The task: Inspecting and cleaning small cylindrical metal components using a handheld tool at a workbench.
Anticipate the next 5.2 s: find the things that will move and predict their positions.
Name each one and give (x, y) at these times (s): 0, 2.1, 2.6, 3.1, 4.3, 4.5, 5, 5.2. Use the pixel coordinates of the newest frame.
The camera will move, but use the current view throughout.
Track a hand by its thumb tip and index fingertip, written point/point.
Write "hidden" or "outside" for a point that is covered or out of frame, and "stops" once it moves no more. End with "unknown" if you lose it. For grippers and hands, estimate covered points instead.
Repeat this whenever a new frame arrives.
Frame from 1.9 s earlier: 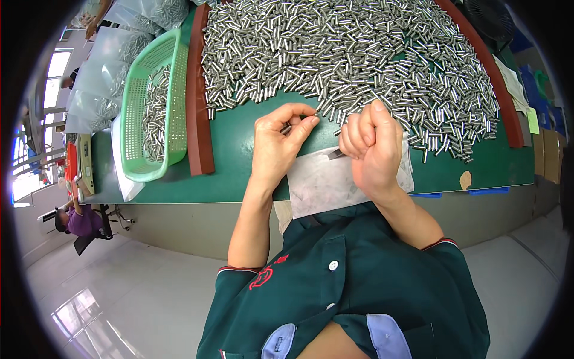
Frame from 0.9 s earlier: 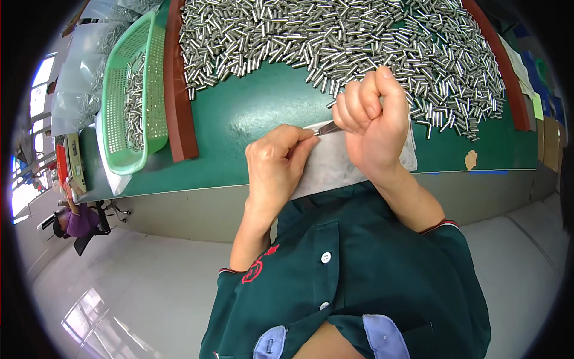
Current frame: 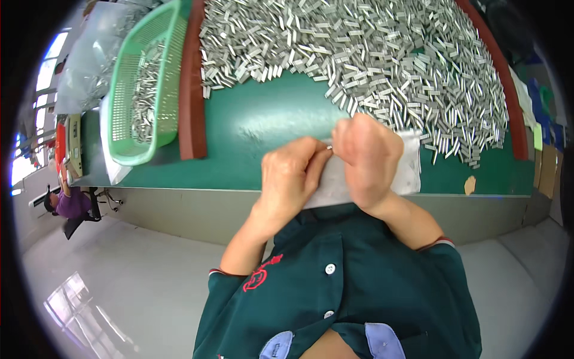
small bunch of metal cylinders: hidden (279, 93) (286, 96) (300, 97) (294, 93) (290, 96) (301, 123) (320, 149)
left hand: (321, 152)/(316, 152) (283, 100)/(273, 92) (284, 101)/(277, 95) (293, 104)/(292, 95) (292, 99)/(296, 90) (280, 94)/(296, 90) (295, 128)/(306, 124) (315, 156)/(319, 149)
right hand: (358, 122)/(358, 159) (388, 100)/(381, 142) (387, 100)/(380, 144) unknown

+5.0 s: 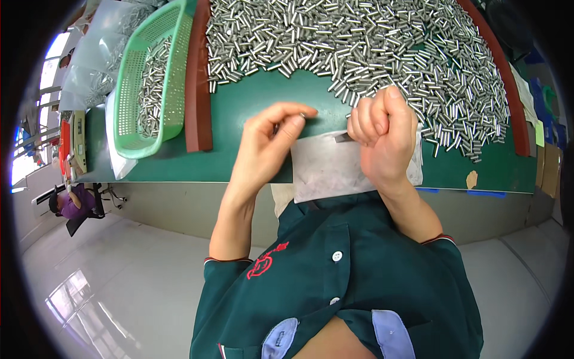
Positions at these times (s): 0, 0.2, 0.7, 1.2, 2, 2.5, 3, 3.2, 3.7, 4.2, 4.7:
small bunch of metal cylinders: (302, 117) (322, 142) (323, 143) (324, 143) (305, 131) (294, 100) (285, 77) (285, 86) (293, 113) (292, 120) (318, 143)
left hand: (297, 121)/(308, 118) (317, 149)/(321, 142) (317, 148)/(313, 149) (317, 149)/(312, 149) (302, 130)/(309, 123) (270, 82)/(272, 74) (278, 83)/(274, 78) (283, 90)/(279, 87) (296, 117)/(301, 110) (303, 123)/(303, 117) (317, 149)/(315, 145)
right hand: (388, 88)/(382, 131) (388, 87)/(382, 131) (392, 89)/(383, 128) (389, 91)/(376, 133) (373, 91)/(366, 133) unknown

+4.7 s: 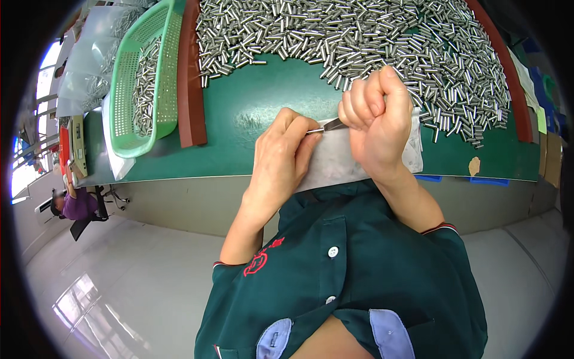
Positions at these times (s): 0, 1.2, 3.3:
small bunch of metal cylinders: (314, 131) (313, 134) (269, 108)
left hand: (313, 137)/(311, 133) (313, 138)/(308, 135) (262, 90)/(277, 95)
right hand: (385, 69)/(379, 112) (375, 71)/(367, 115) (376, 71)/(372, 114)

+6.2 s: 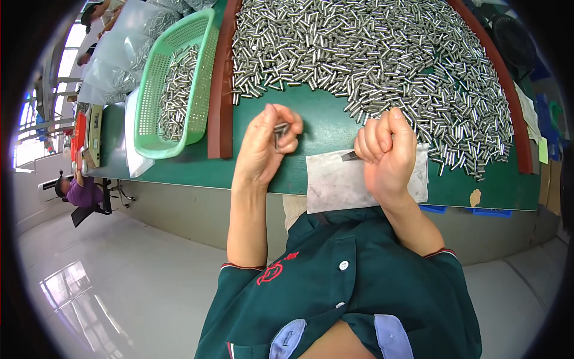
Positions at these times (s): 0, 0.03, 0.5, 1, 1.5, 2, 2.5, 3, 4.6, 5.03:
small bunch of metal cylinders: (281, 129) (277, 130) (274, 110) (272, 94) (276, 108) (281, 125) (276, 120) (281, 119) (287, 115) (285, 101)
left hand: (273, 108)/(288, 118) (268, 104)/(284, 118) (277, 84)/(261, 93) (273, 96)/(267, 98) (277, 103)/(272, 101) (289, 125)/(287, 116) (273, 121)/(278, 117) (271, 116)/(279, 120) (281, 99)/(295, 99) (272, 83)/(267, 85)

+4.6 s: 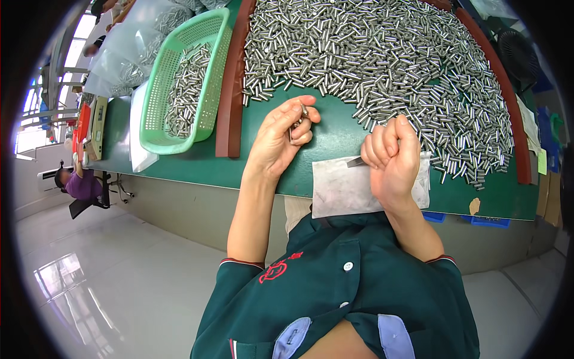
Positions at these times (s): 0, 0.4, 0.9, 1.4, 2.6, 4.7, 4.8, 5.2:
small bunch of metal cylinders: (299, 118) (296, 105) (294, 91) hidden (297, 95) (305, 118) (301, 119) hidden
left hand: (293, 103)/(307, 103) (285, 86)/(279, 89) (291, 96)/(290, 87) (287, 96)/(288, 97) (289, 95)/(300, 98) (302, 99)/(322, 107) (296, 99)/(315, 107) (184, 91)/(168, 78)

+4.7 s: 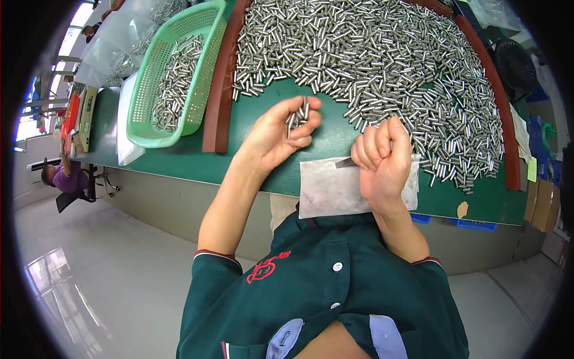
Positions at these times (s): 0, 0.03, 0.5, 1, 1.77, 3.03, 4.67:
left hand: (296, 97)/(316, 105) (290, 96)/(308, 105) (175, 82)/(160, 69) (247, 91)/(252, 86) (297, 114)/(304, 105) (291, 105)/(307, 110) (308, 112)/(305, 104)

